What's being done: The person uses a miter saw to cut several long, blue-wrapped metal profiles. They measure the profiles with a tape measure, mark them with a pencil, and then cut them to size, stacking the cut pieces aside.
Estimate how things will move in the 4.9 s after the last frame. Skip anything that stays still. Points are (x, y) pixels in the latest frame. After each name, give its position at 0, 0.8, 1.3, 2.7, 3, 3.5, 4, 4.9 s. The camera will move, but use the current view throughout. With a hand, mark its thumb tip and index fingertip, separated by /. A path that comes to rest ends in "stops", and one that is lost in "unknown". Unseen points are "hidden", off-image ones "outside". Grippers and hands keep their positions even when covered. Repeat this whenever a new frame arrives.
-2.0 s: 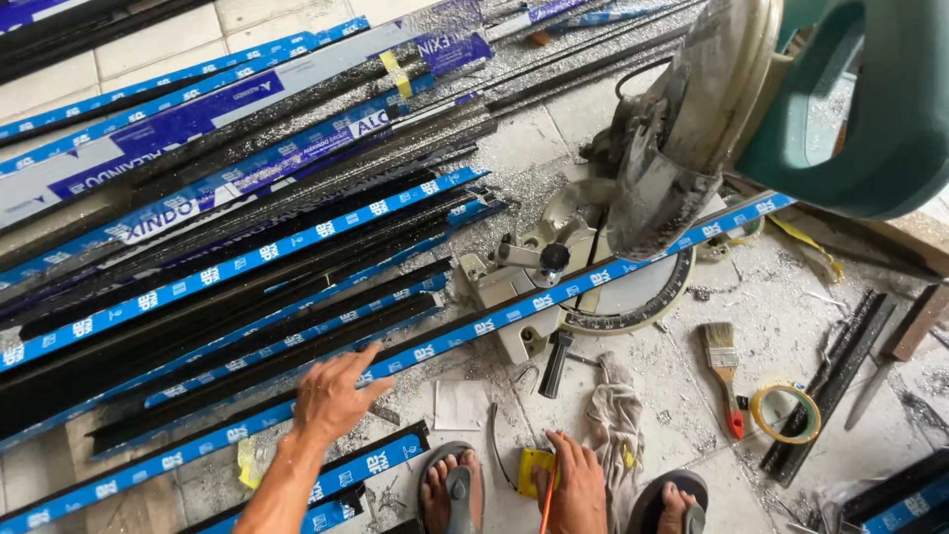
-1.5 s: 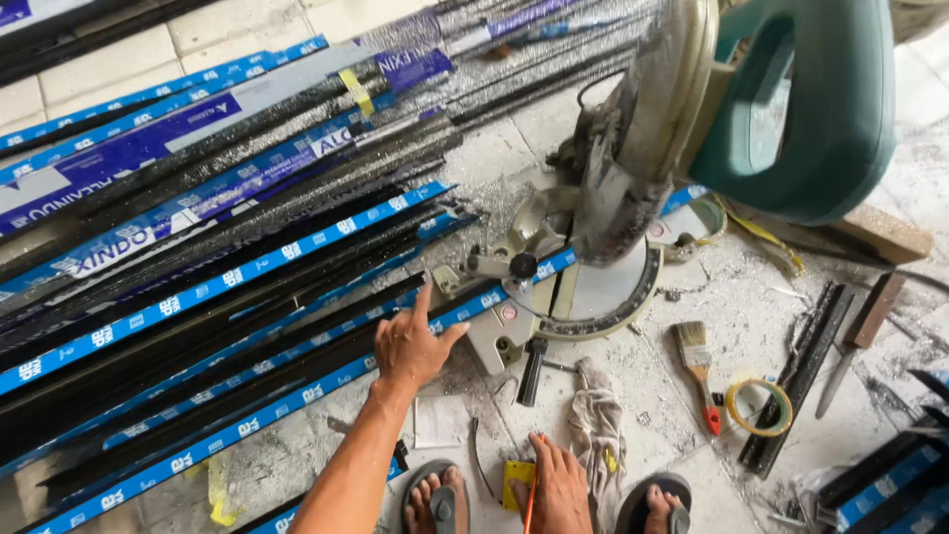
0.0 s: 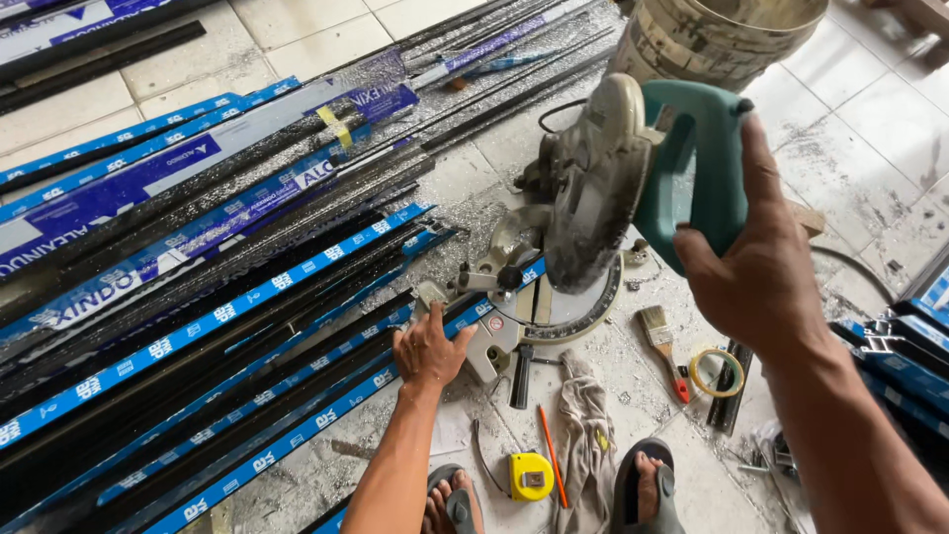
long blue-wrapped metal profile: (329, 417) (302, 429) (302, 432) (347, 404) (333, 413) (329, 415) (353, 395) (318, 420)
teal miter saw: (615, 193) (590, 243) (589, 246) (626, 168) (626, 168) (626, 168) (626, 168) (601, 209)
right hand: (687, 235)/(754, 112) (610, 319)/(679, 246) (613, 322)/(678, 257) (518, 307)/(533, 319) (515, 293)/(504, 273) (501, 296)/(517, 285) (501, 290)/(516, 274) (661, 208)/(691, 129)

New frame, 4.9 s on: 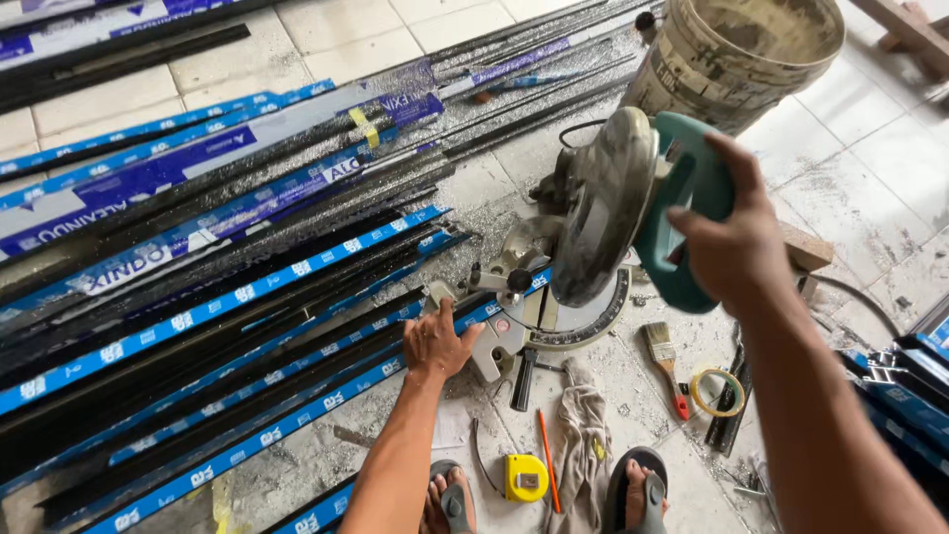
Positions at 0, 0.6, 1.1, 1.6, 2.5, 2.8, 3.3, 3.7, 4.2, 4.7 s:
long blue-wrapped metal profile: (329, 400) (339, 402) (352, 392) (351, 392) (350, 392) (351, 391) (347, 393) (342, 396) (358, 389) (468, 323)
teal miter saw: (615, 215) (602, 252) (610, 253) (613, 249) (602, 257) (600, 259) (595, 265) (604, 252) (641, 185) (641, 185)
short blue-wrapped profile piece: hidden hidden hidden hidden hidden hidden (718, 187) (718, 187) (718, 187) (697, 197)
right hand: (673, 211)/(705, 139) (625, 315)/(660, 259) (632, 310)/(666, 252) (632, 311)/(668, 251) (609, 333)/(639, 288) (604, 339)/(630, 297) (597, 346)/(620, 312) (614, 326)/(643, 281) (819, 159)/(807, 143) (588, 251)/(600, 259)

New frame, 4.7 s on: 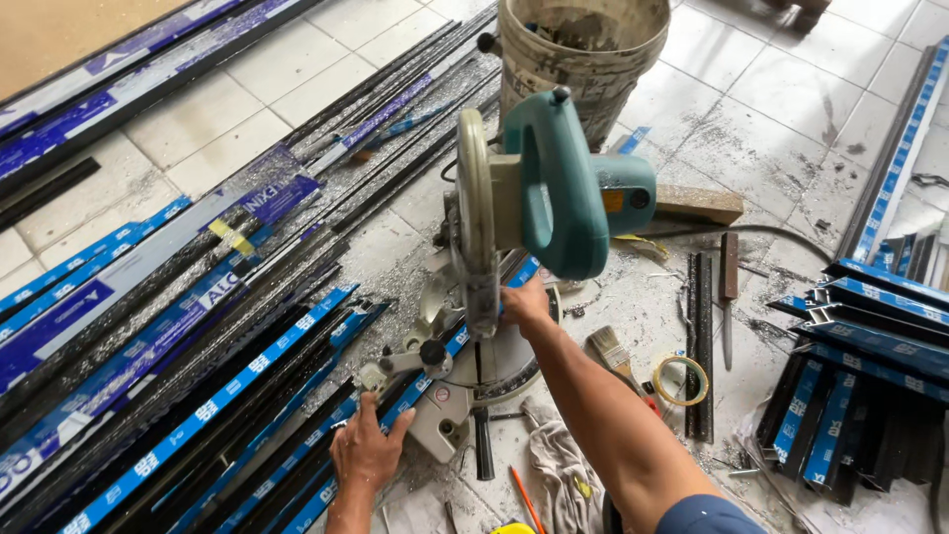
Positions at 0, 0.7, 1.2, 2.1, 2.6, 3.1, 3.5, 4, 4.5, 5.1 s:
long blue-wrapped metal profile: (397, 408) (404, 390) (391, 397) outside outside outside outside outside outside outside
short blue-wrapped profile piece: (578, 205) outside outside (803, 334) hidden hidden hidden hidden hidden hidden
left hand: (408, 411)/(380, 405) (404, 407)/(366, 407) (377, 435)/(354, 420) (354, 456)/(335, 467) (339, 462)/(326, 468) (374, 506)/(332, 507) outside/(307, 532) outside outside/(312, 530) outside/(316, 529)
right hand: (496, 290)/(513, 292) (812, 328)/(819, 340) (872, 354)/(871, 355) (531, 431)/(519, 387) (431, 370)/(420, 365) (391, 484)/(368, 453) (373, 489)/(380, 461) (344, 529)/(351, 493) (329, 488)/(338, 470) (361, 506)/(350, 472)

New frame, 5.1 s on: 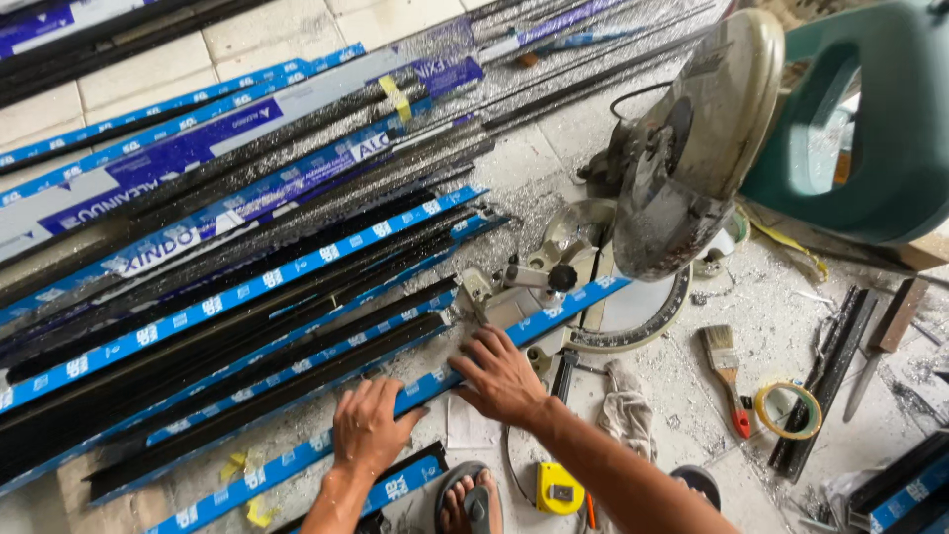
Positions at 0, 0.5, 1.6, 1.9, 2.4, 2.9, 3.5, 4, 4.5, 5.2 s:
long blue-wrapped metal profile: (393, 403) (370, 395) (386, 383) (392, 380) (392, 380) (390, 382) (396, 378) (400, 380) (389, 385) (342, 404)
teal miter saw: (715, 156) (715, 156) (715, 156) (715, 156) (715, 156) (715, 156) (715, 156) (715, 156) (715, 156) (702, 184)
left hand: (424, 410)/(401, 393) (481, 356)/(456, 299) (504, 338)/(484, 313) (509, 335)/(485, 308) (510, 335)/(485, 310) (512, 334)/(487, 307) (513, 335)/(487, 303) (515, 337)/(486, 304) (514, 338)/(486, 304) (514, 324)/(482, 298)
right hand: (448, 391)/(449, 358) (498, 348)/(518, 323) (516, 344)/(521, 323) (522, 340)/(528, 320) (552, 321)/(556, 268) (564, 295)/(550, 272) (555, 294)/(575, 280) (560, 293)/(571, 287) (554, 298)/(563, 254) (820, 164)/(916, 10)

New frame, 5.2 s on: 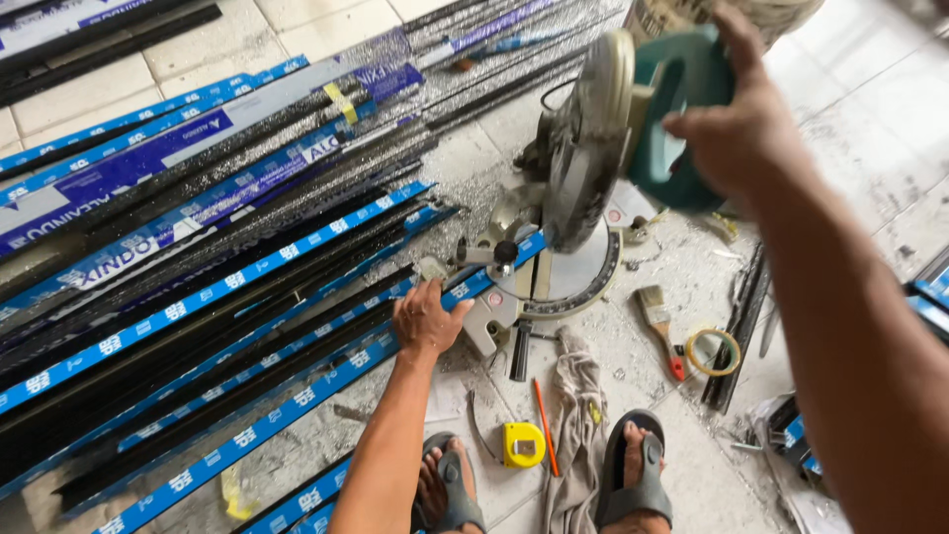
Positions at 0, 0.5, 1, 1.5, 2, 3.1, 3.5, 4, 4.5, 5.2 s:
long blue-wrapped metal profile: (314, 390) (335, 373) (360, 361) (368, 357) (366, 358) (367, 358) (368, 357) (366, 359) (356, 362) (332, 377)
teal miter saw: (608, 156) (598, 211) (595, 212) (599, 215) (599, 215) (590, 228) (589, 232) (590, 234) (598, 216) (619, 145)
right hand: (672, 123)/(717, 4) (616, 273)/(663, 196) (617, 288)/(654, 214) (621, 286)/(660, 213) (617, 290)/(657, 219) (597, 309)/(629, 258) (592, 314)/(623, 267) (588, 319)/(615, 276) (592, 299)/(621, 251) (678, 93)/outside

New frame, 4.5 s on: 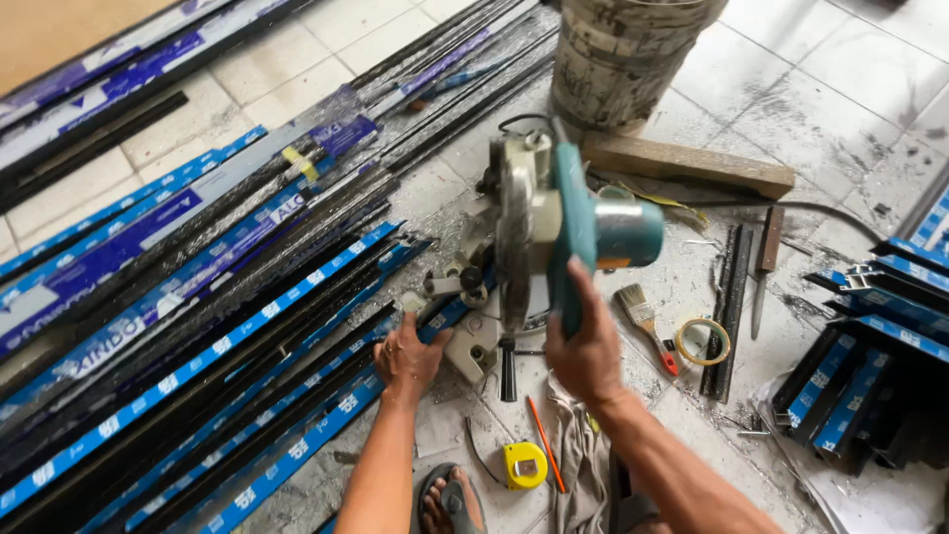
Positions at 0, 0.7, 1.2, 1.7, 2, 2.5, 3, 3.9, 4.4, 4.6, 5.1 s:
long blue-wrapped metal profile: (341, 409) (321, 427) (330, 420) (355, 398) (364, 394) (371, 387) (362, 395) (292, 449) stops
teal miter saw: (544, 234) (538, 169) (546, 173) (555, 167) (555, 167) (555, 167) (551, 168) (554, 225) (555, 246) (553, 246) (552, 224)
left hand: (444, 332)/(417, 329) (448, 330)/(414, 313) (449, 331)/(414, 313) (448, 328)/(418, 319) (451, 330)/(414, 313) (450, 331)/(408, 312) (450, 331)/(413, 312) (438, 332)/(414, 325) stops
right hand: (549, 316)/(564, 267) (568, 119)/outside (575, 130)/(596, 8) (577, 237)/(579, 231) (529, 266)/(546, 260) (785, 109)/(788, 122) (561, 125)/outside (555, 288)/(579, 203) (554, 325)/(577, 272) (548, 337)/(568, 295) (544, 285)/(578, 194)

